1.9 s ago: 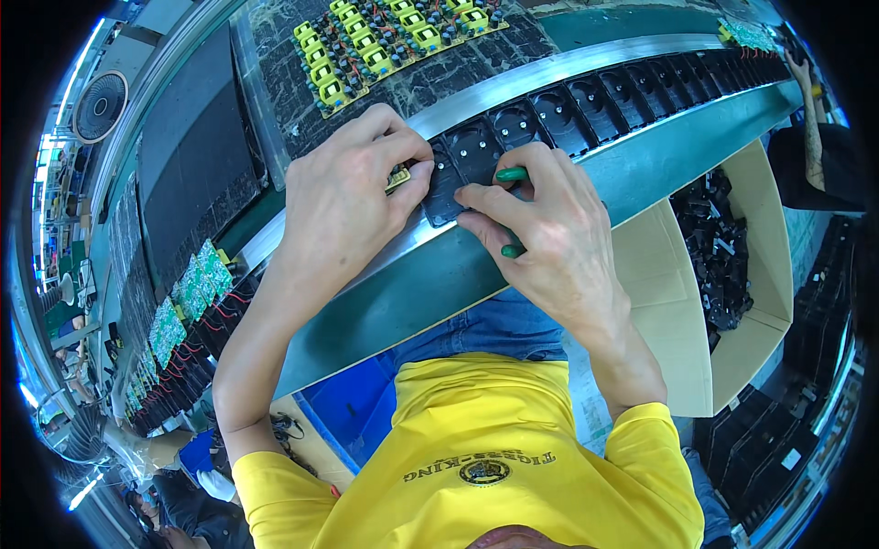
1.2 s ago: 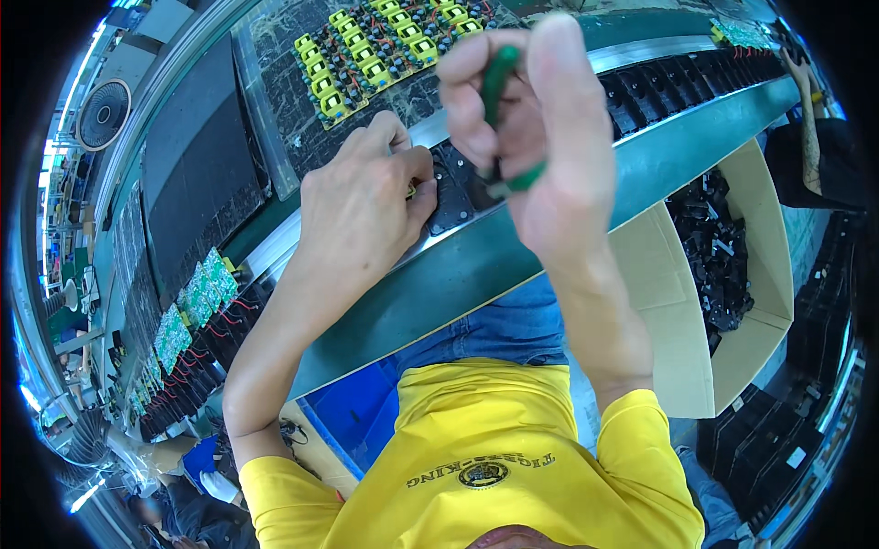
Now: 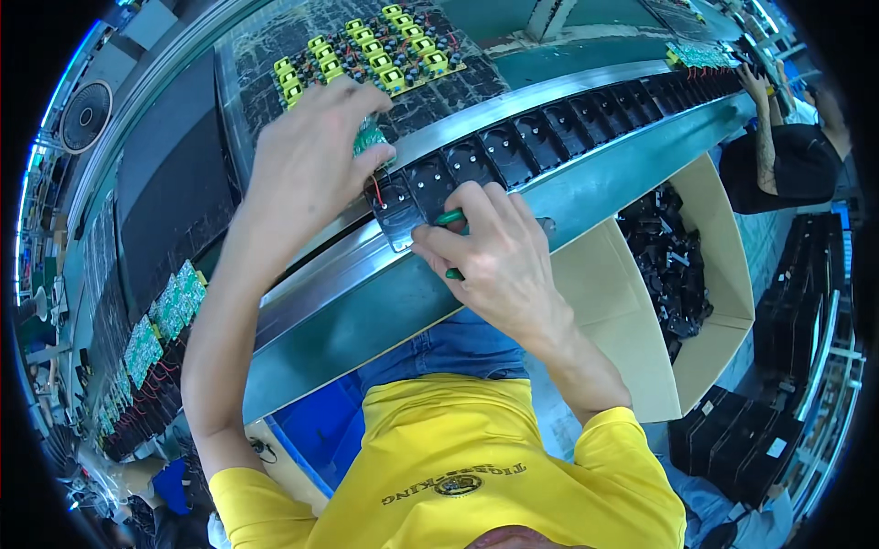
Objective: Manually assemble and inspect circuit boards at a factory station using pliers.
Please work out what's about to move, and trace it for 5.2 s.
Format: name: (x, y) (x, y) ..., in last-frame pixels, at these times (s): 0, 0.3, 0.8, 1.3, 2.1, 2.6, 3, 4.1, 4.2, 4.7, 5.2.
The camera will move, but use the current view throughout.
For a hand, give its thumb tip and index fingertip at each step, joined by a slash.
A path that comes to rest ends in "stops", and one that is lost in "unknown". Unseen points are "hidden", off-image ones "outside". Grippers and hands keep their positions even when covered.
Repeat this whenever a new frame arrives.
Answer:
green-handled pliers: (450, 240) (554, 167) (640, 121) (613, 129) (554, 139) (514, 212) (443, 243) (440, 244) (439, 244) (454, 186) (377, 170)
small circuit board with wires: (368, 137) (301, 167) (223, 274) (211, 267) stops
small circuit board with wires: (438, 63) (438, 63) (438, 63) (443, 63) (435, 149) (293, 262) (306, 216) (308, 217) (308, 217) (314, 234) (328, 238)
black plastic housing: (397, 210) (349, 248) (261, 316) hidden hidden hidden (249, 332) (249, 332) (249, 332) (249, 332) hidden
black plastic housing: (433, 187) (433, 187) (433, 187) (377, 226) hidden hidden (375, 228) stops
black plastic housing: (470, 167) (470, 167) (470, 167) (414, 204) hidden hidden (402, 197) stops
black plastic housing: (508, 154) (508, 154) (508, 154) (450, 188) hidden hidden (442, 173) stops
black plastic housing: (541, 140) (541, 140) (541, 140) (484, 172) hidden hidden (481, 160) stops
black plastic housing: (569, 129) (569, 129) (569, 129) (517, 154) hidden hidden (517, 146) stops
black plastic housing: (593, 119) (593, 119) (593, 119) (547, 140) hidden hidden (545, 133) stops
black plastic housing: (614, 111) (614, 111) (614, 111) (572, 127) hidden hidden (570, 123) stops
black plastic housing: (632, 104) (631, 103) (631, 101) (592, 111) hidden hidden (592, 114) stops
left hand: (365, 159)/(384, 120) (325, 240)/(344, 196) (244, 287)/(260, 251) (447, 72)/(436, 59) (426, 189)/(459, 75) (350, 231)/(352, 210) (336, 216)/(330, 215) (331, 221)/(325, 218) (330, 221)/(325, 219) (333, 232)/(339, 224) (337, 226)/(351, 219)
right hand: (427, 248)/(423, 228) (504, 169)/(512, 146) (616, 108)/(625, 112) (587, 118)/(601, 112) (450, 151)/(455, 116) (385, 248)/(393, 206) (410, 248)/(405, 227) (407, 253)/(404, 237) (407, 252)/(404, 238) (375, 196)/(368, 161) (400, 83)/(349, 116)

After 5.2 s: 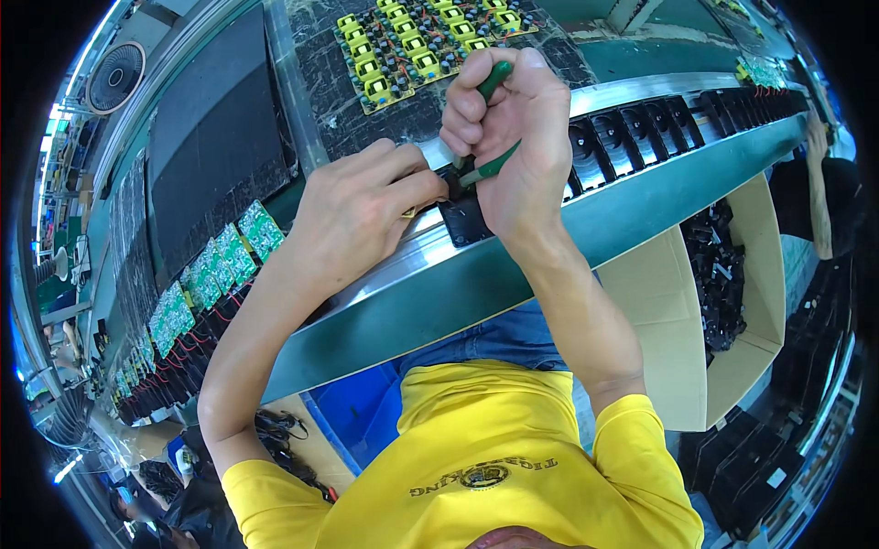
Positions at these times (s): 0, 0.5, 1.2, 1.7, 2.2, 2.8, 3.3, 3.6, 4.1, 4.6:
green-handled pliers: (483, 144) (530, 144) (533, 224) (533, 225) (533, 224) (530, 219) (501, 149) (476, 152) (512, 231) (523, 239)
small circuit board with wires: (409, 211) (415, 204) (409, 193) (428, 197) (422, 191) (430, 195) (430, 199) (432, 200) (429, 193) (369, 140)
black plastic housing: (464, 213) (464, 213) (464, 204) (465, 207) (463, 205) (467, 213) (470, 216) (470, 216) (463, 201) (416, 241)
left hand: (413, 197)/(430, 192) (427, 201)/(426, 200) (436, 193)/(432, 190) (438, 187)/(435, 187) (435, 186)/(434, 185) (447, 186)/(441, 182) (436, 197)/(431, 197) (437, 198)/(430, 199) (427, 195)/(426, 172) (401, 218)/(422, 191)
right hand: (522, 54)/(457, 79) (549, 63)/(489, 37) (499, 231)/(498, 209) (497, 232)/(497, 209) (499, 231)/(498, 210) (500, 226)/(492, 189) (534, 60)/(460, 72) (484, 65)/(435, 97) (466, 240)/(455, 213) (486, 245)/(484, 223)

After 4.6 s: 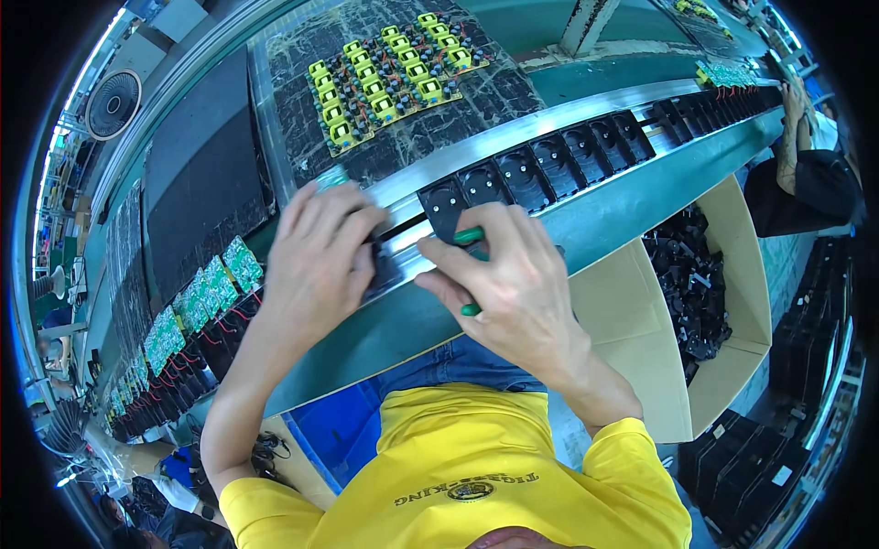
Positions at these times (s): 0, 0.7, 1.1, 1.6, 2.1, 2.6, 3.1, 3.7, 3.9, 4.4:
green-handled pliers: (470, 264) (517, 256) (560, 251) (596, 242) (516, 199) (525, 214) (530, 242) (499, 246) stops
small circuit board with wires: (334, 180) (255, 243) stops
small circuit board with wires: (434, 92) (450, 64) (467, 68) (473, 82) (427, 234) (376, 284) (377, 208) (385, 191) stops
small circuit board with wires: (463, 59) (465, 53) (487, 56) (501, 85) stops
black plastic housing: (374, 269) (306, 314) stops
left hand: (362, 249)/(377, 224) (460, 59)/(446, 42) (482, 62)/(471, 46) (473, 105)/(489, 54) (410, 247)/(442, 111) (395, 232)/(389, 217) (409, 207)/(403, 204) (406, 202)/(398, 199) stops
right hand: (436, 271)/(432, 250) (461, 267)/(464, 236) (500, 258)/(507, 226) (519, 253)/(528, 211) (451, 217)/(445, 201) (445, 209)/(460, 208) (469, 259)/(474, 224) (467, 247)/(466, 231) stops

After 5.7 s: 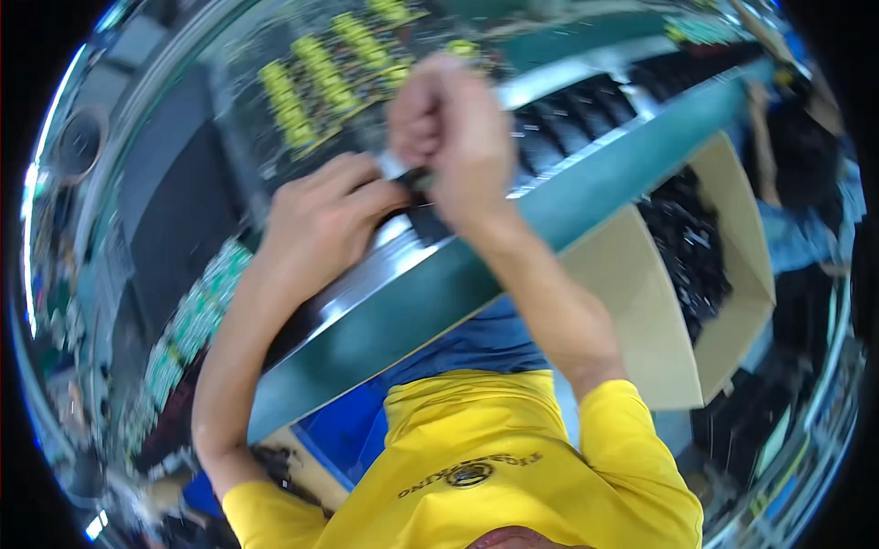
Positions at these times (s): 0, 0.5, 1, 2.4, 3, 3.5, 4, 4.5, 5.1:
green-handled pliers: (419, 176) (510, 200) (472, 226) (453, 148) (433, 175) (486, 219) (539, 211) (547, 218) (628, 172)
small circuit board with wires: hidden (365, 214) (365, 217) (391, 205) (390, 170) (391, 139) (287, 247) (244, 247) (244, 247)
small circuit board with wires: (467, 52) (467, 52) (467, 52) (467, 52) (467, 52) (467, 52) (467, 52) (456, 58) (531, 104)
black plastic housing: (429, 217) (429, 217) (414, 210) (431, 213) (431, 213) (418, 204) (318, 289) (305, 322) (305, 322)
left hand: (380, 208)/(392, 201) (386, 212)/(390, 191) (386, 201)/(387, 197) (392, 201)/(387, 202) (405, 202)/(401, 195) (384, 149)/(383, 134) (310, 276)/(303, 202) (430, 71)/(445, 32) (537, 123)/(549, 15)
right hand: (440, 64)/(397, 112) (443, 207)/(435, 163) (453, 235)/(443, 218) (452, 45)/(395, 59) (445, 90)/(408, 113) (448, 229)/(444, 214) (478, 222)/(475, 199) (483, 235)/(484, 204) (555, 153)/(579, 106)

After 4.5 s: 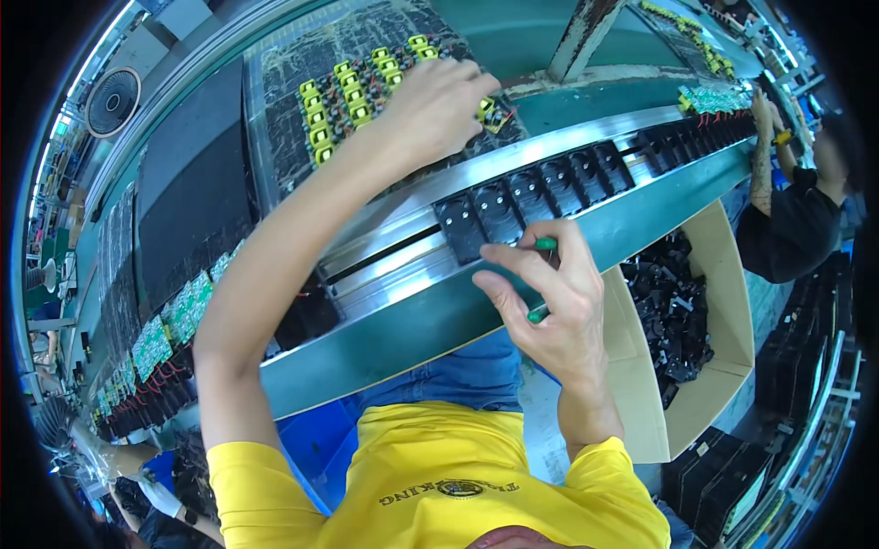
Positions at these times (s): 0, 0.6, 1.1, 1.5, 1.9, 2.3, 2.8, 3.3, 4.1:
green-handled pliers: (543, 274) (621, 244) (556, 254) (539, 261) (535, 247) (515, 259) (518, 260) (518, 259) (499, 182)
small circuit board with wires: (492, 114) (545, 172) (439, 273) (406, 333) (377, 218) (400, 200) (403, 202) (405, 201) (406, 227)
left hand: (467, 121)/(487, 87) (549, 190)/(578, 92) (443, 283)/(451, 205) (429, 290)/(452, 281) (422, 222)/(409, 225) (425, 212)/(417, 209) (426, 213)/(417, 208) (431, 213)/(422, 208) (420, 224)/(434, 219)
right hand: (484, 280)/(490, 253) (560, 219)/(588, 180) (448, 279)/(464, 242) (419, 297)/(438, 253) (477, 255)/(490, 224) (475, 262)/(483, 234) (473, 262)/(482, 236) (473, 263)/(481, 237) (531, 113)/(480, 112)

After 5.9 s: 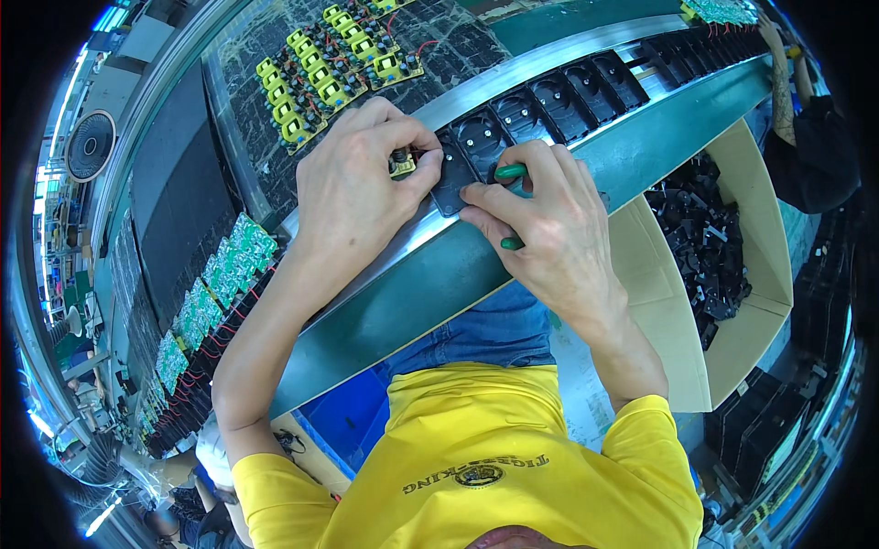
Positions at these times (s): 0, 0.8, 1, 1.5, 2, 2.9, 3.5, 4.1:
green-handled pliers: hidden (510, 201) (547, 161) (459, 108) (475, 127) (496, 105) (547, 143) (636, 158)
small circuit board with wires: (401, 162) (431, 165) (432, 163) (436, 159) hidden hidden (455, 102) (388, 116)
black plastic housing: hidden (456, 180) (462, 179) (462, 179) (462, 179) (462, 179) (454, 167) (389, 232)
left hand: (424, 157)/(417, 161) (432, 155)/(430, 153) (437, 153)/(432, 150) (434, 165)/(424, 166) (451, 156)/(440, 153) (441, 153)/(434, 153) (450, 128)/(452, 92) (414, 184)/(421, 122)

